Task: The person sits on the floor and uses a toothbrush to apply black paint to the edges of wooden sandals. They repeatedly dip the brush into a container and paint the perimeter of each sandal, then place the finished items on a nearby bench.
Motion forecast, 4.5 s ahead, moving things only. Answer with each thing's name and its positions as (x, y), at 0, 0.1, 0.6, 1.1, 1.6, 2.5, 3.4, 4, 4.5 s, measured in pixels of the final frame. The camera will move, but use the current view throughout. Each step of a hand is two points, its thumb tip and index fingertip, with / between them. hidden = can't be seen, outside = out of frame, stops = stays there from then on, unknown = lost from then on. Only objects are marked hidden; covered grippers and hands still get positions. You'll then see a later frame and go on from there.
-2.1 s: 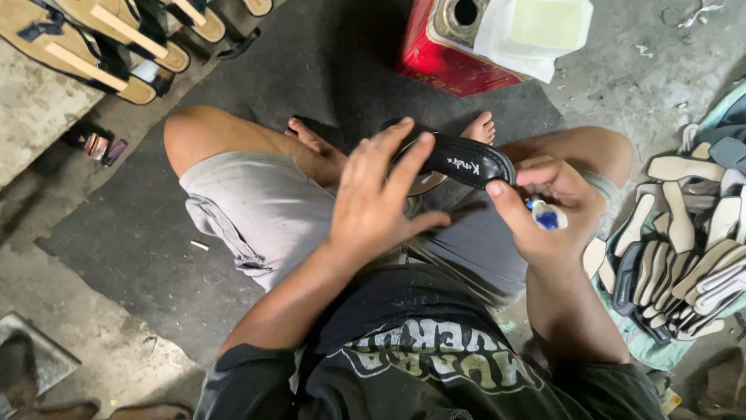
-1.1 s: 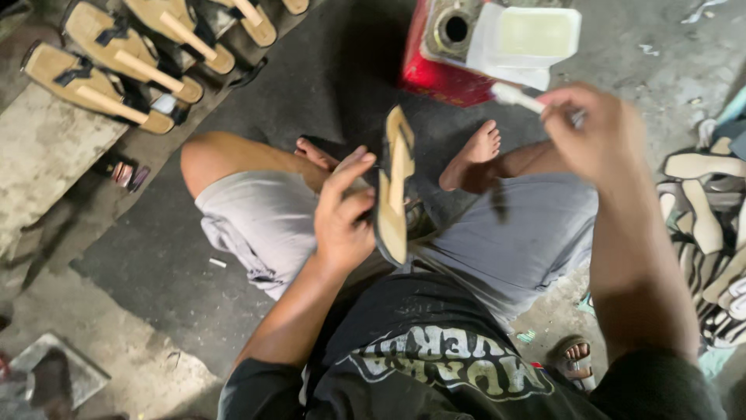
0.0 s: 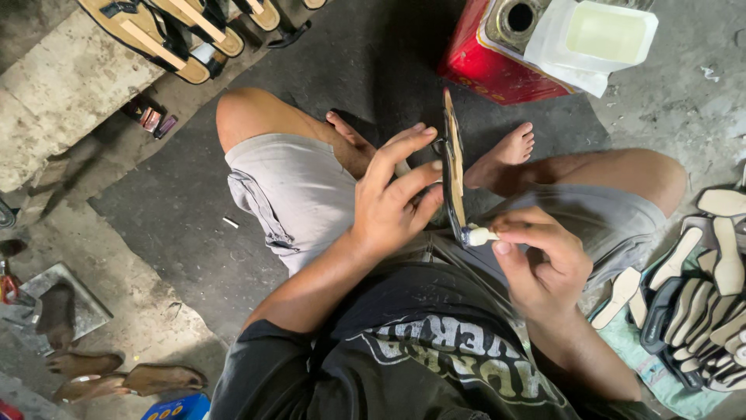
white toothbrush with blue bristles: (492, 234) (496, 231) (496, 224) (539, 147) (516, 166) (501, 195) (547, 185) (638, 78) (488, 219)
black-strapped sandal with tan underside: (452, 169) (457, 176) (470, 191) (478, 210) (464, 227) (456, 219) (445, 178) (422, 180) (454, 168)
left hand: (446, 185)/(436, 166) (449, 193)/(440, 167) (459, 211)/(458, 171) (455, 229)/(476, 161) (454, 221)/(471, 148) (442, 203)/(451, 131) (417, 164)/(414, 107) (399, 162)/(395, 122) (441, 192)/(422, 123)
right hand: (498, 239)/(503, 232) (500, 234)/(505, 227) (500, 232)/(509, 223) (540, 168)/(551, 152) (525, 174)/(535, 163) (513, 196)/(520, 191) (553, 197)/(559, 189) (646, 85)/(643, 77) (496, 225)/(497, 212)

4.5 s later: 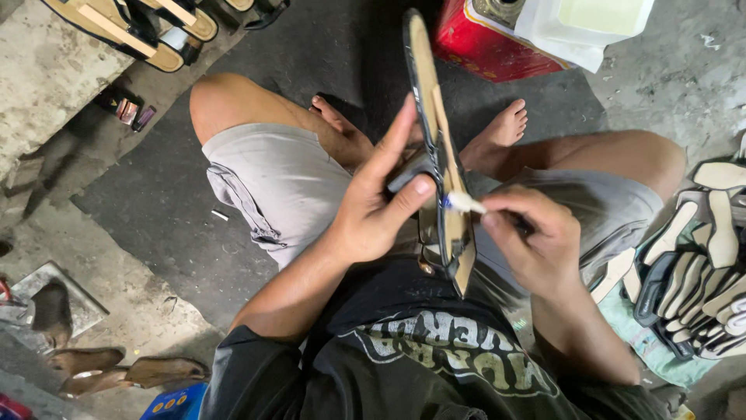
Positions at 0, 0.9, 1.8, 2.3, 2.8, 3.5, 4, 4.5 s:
white toothbrush with blue bristles: (478, 208) (490, 248) (505, 121) (543, 96) (415, 54) (365, 119) (343, 110) (375, 83)
black-strapped sandal with tan underside: (441, 157) (419, 156) (439, 183) (468, 181) (298, 175) (126, 92) (84, 67) (84, 67)
left hand: (427, 184)/(405, 110) (422, 172)/(393, 94) (424, 228)/(345, 108) (432, 255)/(424, 194) (296, 209)/(200, 157) (168, 86)/(119, 110) (157, 84)/(99, 119) (76, 226)/(50, 228)
right hand: (486, 214)/(487, 200) (499, 242)/(503, 234) (499, 169)/(478, 148) (515, 154)/(508, 112) (392, 140)/(386, 96) (346, 158)/(363, 149) (334, 151)/(345, 136) (360, 127)/(374, 122)

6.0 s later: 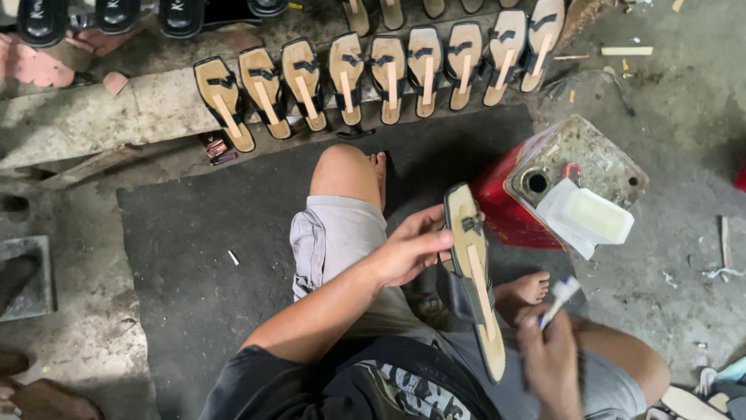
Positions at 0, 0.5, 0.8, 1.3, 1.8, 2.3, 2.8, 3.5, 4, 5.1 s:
white toothbrush with blue bristles: (552, 310) (611, 211) (612, 221) (538, 287) (529, 290) (516, 315) (528, 302) (530, 314) (531, 319) (607, 218)
black-strapped sandal with tan underside: (473, 278) (481, 253) (478, 249) (495, 240) (496, 242) (499, 249) (520, 284) (522, 291) (518, 299) (470, 289)
left hand: (451, 237)/(471, 213) (485, 287)/(474, 223) (481, 284)/(471, 223) (486, 288)/(480, 255) (489, 297)/(487, 280) (485, 303)/(483, 284) (499, 331)/(513, 277) (508, 343)/(520, 256) (505, 342)/(519, 254) (464, 286)/(468, 222)
right hand: (529, 323)/(537, 322) (619, 227)/(618, 215) (621, 243)/(620, 231) (546, 305)/(548, 289) (534, 304)/(544, 294) (516, 319)/(525, 311) (530, 309)/(538, 302) (533, 318)/(541, 311) (536, 319)/(545, 317) (617, 234)/(615, 225)

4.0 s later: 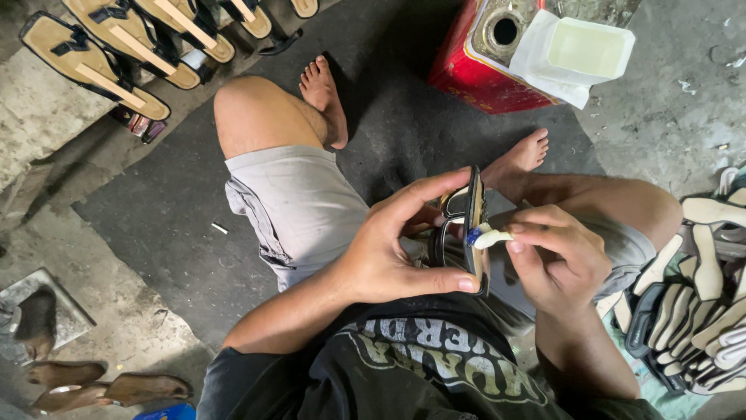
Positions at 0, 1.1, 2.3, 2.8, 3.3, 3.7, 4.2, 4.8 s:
white toothbrush with blue bristles: (504, 236) (596, 58) (494, 216) (498, 223) (491, 265) (491, 247) (501, 251) (557, 296)
black-strapped sandal with tan underside: (473, 231) (426, 224) (466, 228) (464, 226) (454, 220) (448, 209) (426, 189) (432, 180)
left hand: (467, 286)/(464, 173) (411, 229)/(411, 137) (450, 268)/(452, 165) (450, 266)/(448, 157) (436, 243)/(428, 138) (433, 230)/(410, 131) (427, 210)/(377, 123) (405, 172)/(374, 112)
right hand: (509, 234)/(519, 230) (612, 76)/(608, 64) (498, 218)/(507, 210) (503, 227)/(510, 219) (501, 258)/(501, 246) (500, 243)/(506, 235) (516, 246)/(520, 239) (499, 288)/(525, 261)

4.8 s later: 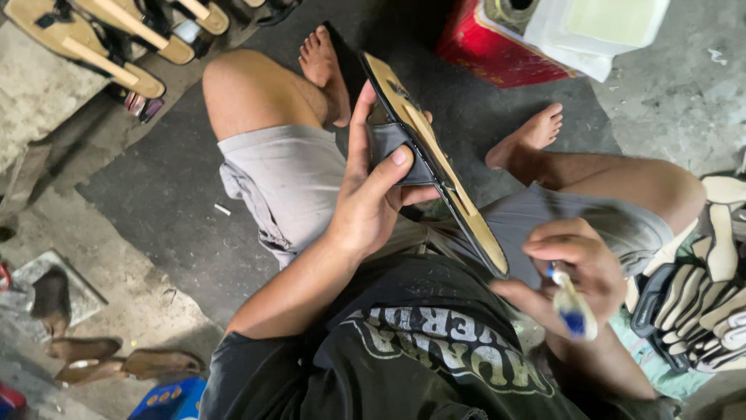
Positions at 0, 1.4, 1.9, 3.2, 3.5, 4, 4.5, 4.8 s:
white toothbrush with blue bristles: (564, 286) (590, 87) (483, 182) (498, 209) (521, 170) (527, 145) (505, 184) (493, 205)
black-strapped sandal with tan underside: (431, 163) (434, 147) (453, 167) (469, 182) (477, 188) (458, 218) (449, 217) (450, 211)
left hand: (402, 155)/(367, 89) (431, 170)/(405, 150) (442, 188)/(430, 190) (456, 208)/(457, 155) (451, 225)/(463, 135) (444, 233)/(469, 131) (441, 214)/(464, 114) (439, 207)/(448, 112)
right hand: (502, 277)/(530, 249) (603, 104)/(600, 88) (494, 195)/(494, 180) (504, 212)/(511, 203) (528, 177)/(534, 166) (536, 155)/(545, 143) (516, 181)/(526, 175) (503, 196)/(510, 195)

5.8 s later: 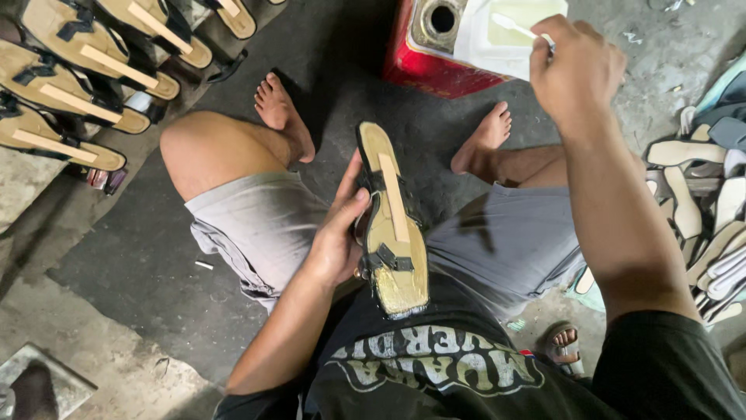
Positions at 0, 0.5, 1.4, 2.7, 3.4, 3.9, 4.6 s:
white toothbrush with blue bristles: (527, 33) (526, 107) (453, 239) (460, 282) (435, 164) (430, 223) (319, 86)
black-strapped sandal with tan underside: (393, 219) (392, 208) (404, 204) (393, 191) (417, 229) (399, 191) (295, 191)
left hand: (364, 195)/(362, 155) (365, 192)/(369, 185) (384, 205)/(384, 193) (373, 196)/(375, 184) (382, 201)/(390, 186) (371, 250)/(294, 203) (274, 246)/(166, 222)
right hand: (547, 49)/(539, 38) (542, 113)/(537, 103) (461, 236)/(460, 227) (469, 272)/(467, 262) (456, 180)/(454, 169) (461, 150)/(422, 135) (335, 155)/(314, 120)

